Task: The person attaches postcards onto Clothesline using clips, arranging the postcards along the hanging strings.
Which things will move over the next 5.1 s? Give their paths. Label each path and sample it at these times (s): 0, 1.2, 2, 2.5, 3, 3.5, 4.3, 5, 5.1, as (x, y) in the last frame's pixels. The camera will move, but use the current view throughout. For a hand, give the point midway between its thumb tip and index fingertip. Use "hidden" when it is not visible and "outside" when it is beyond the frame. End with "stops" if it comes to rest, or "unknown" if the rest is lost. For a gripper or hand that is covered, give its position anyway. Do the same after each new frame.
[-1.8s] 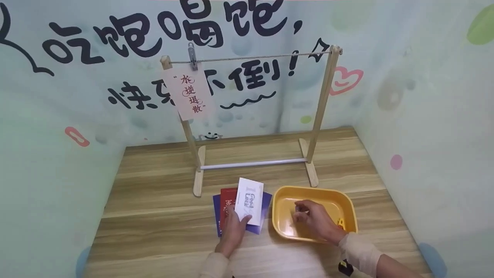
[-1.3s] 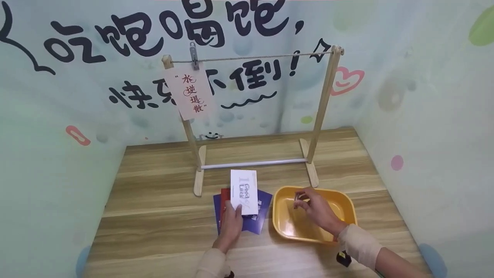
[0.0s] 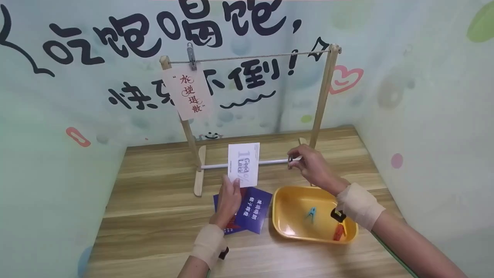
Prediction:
white Good Luck postcard: (243, 164) (236, 140) (229, 129) (219, 116) (215, 108) (210, 98) (213, 96) (215, 99) (216, 100)
gray clip: (290, 161) (277, 132) (261, 107) (250, 84) (244, 68) (238, 56) (229, 54) (225, 66) (226, 67)
left hand: (234, 173) (227, 149) (221, 138) (212, 126) (210, 118) (209, 108) (211, 104) (212, 108) (212, 109)
right hand: (287, 154) (273, 123) (256, 96) (245, 73) (237, 53) (231, 40) (225, 36) (220, 48) (220, 48)

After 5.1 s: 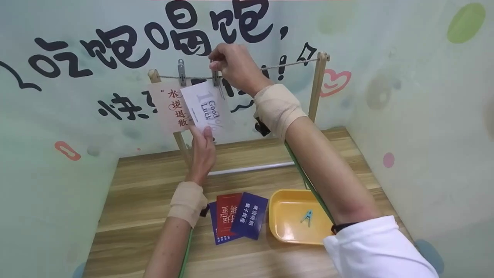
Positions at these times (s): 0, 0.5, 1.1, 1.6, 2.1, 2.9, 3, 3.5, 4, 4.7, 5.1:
left hand: (204, 117) (204, 119) (205, 125) (219, 137) (231, 158) (246, 186) (246, 189) (247, 208) (246, 211) (240, 214) (243, 216)
right hand: (209, 57) (209, 56) (214, 66) (226, 97) (249, 134) (270, 169) (273, 170) (286, 179) (294, 189) (303, 209) (307, 214)

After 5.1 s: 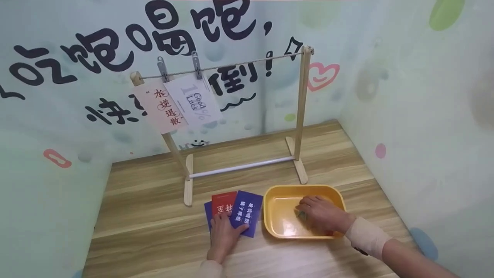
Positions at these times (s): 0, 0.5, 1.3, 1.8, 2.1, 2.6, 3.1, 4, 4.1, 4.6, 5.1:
dark blue postcard with large white characters: (246, 213) (246, 213) (243, 214) (242, 213) (240, 213) (238, 212) (236, 210) (235, 198) (235, 196) (232, 176) (237, 164)
light blue clip: (303, 215) (301, 213) (302, 217) (300, 219) (299, 220) (294, 218) (290, 217) (278, 207) (276, 205) (270, 191) (265, 178)
left hand: (238, 214) (237, 218) (234, 214) (235, 216) (234, 216) (230, 215) (228, 214) (228, 202) (228, 200) (226, 183) (227, 170)
right hand: (301, 209) (304, 208) (300, 211) (298, 214) (297, 216) (293, 214) (293, 211) (280, 203) (279, 202) (273, 184) (267, 171)

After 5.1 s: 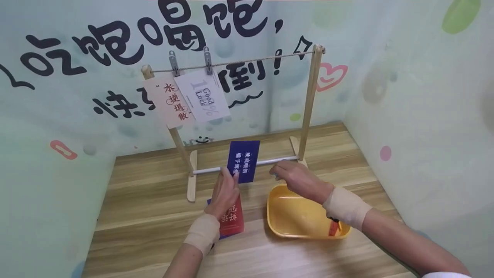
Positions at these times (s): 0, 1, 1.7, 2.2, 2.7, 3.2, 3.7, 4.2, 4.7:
dark blue postcard with large white characters: (243, 161) (231, 128) (228, 111) (226, 98) (228, 97) (229, 98) (229, 98) (233, 96) (233, 94)
light blue clip: (276, 175) (262, 117) (254, 87) (244, 65) (240, 58) (240, 59) (238, 65) (237, 61) (238, 59)
left hand: (232, 167) (221, 134) (219, 116) (216, 103) (217, 101) (218, 100) (223, 100) (224, 103) (221, 109)
right hand: (273, 170) (259, 112) (253, 78) (245, 54) (239, 44) (239, 42) (237, 48) stops

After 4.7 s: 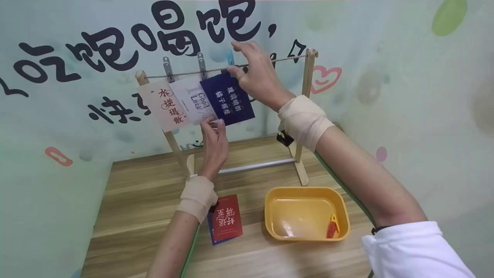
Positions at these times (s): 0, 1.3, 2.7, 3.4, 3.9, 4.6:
left hand: (217, 113) (239, 146) (232, 187) (230, 205) (223, 215) (220, 225)
right hand: (228, 51) (266, 124) (311, 178) (317, 195) (317, 203) (322, 217)

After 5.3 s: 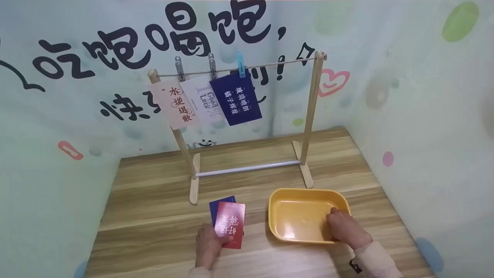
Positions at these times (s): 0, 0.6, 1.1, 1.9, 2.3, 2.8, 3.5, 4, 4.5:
red postcard: (229, 225) (230, 225) (230, 226) (225, 226) (222, 224) (224, 220) (232, 214) (234, 202) (235, 184)
red clip: hidden hidden hidden (325, 212) (325, 211) (325, 211) (319, 210) (321, 199) (322, 180)
left hand: (223, 230) (223, 230) (223, 230) (219, 225) (215, 224) (214, 221) (222, 215) (226, 204) (227, 187)
right hand: (332, 220) (332, 227) (326, 227) (320, 207) (321, 206) (322, 205) (317, 208) (318, 191) (318, 174)

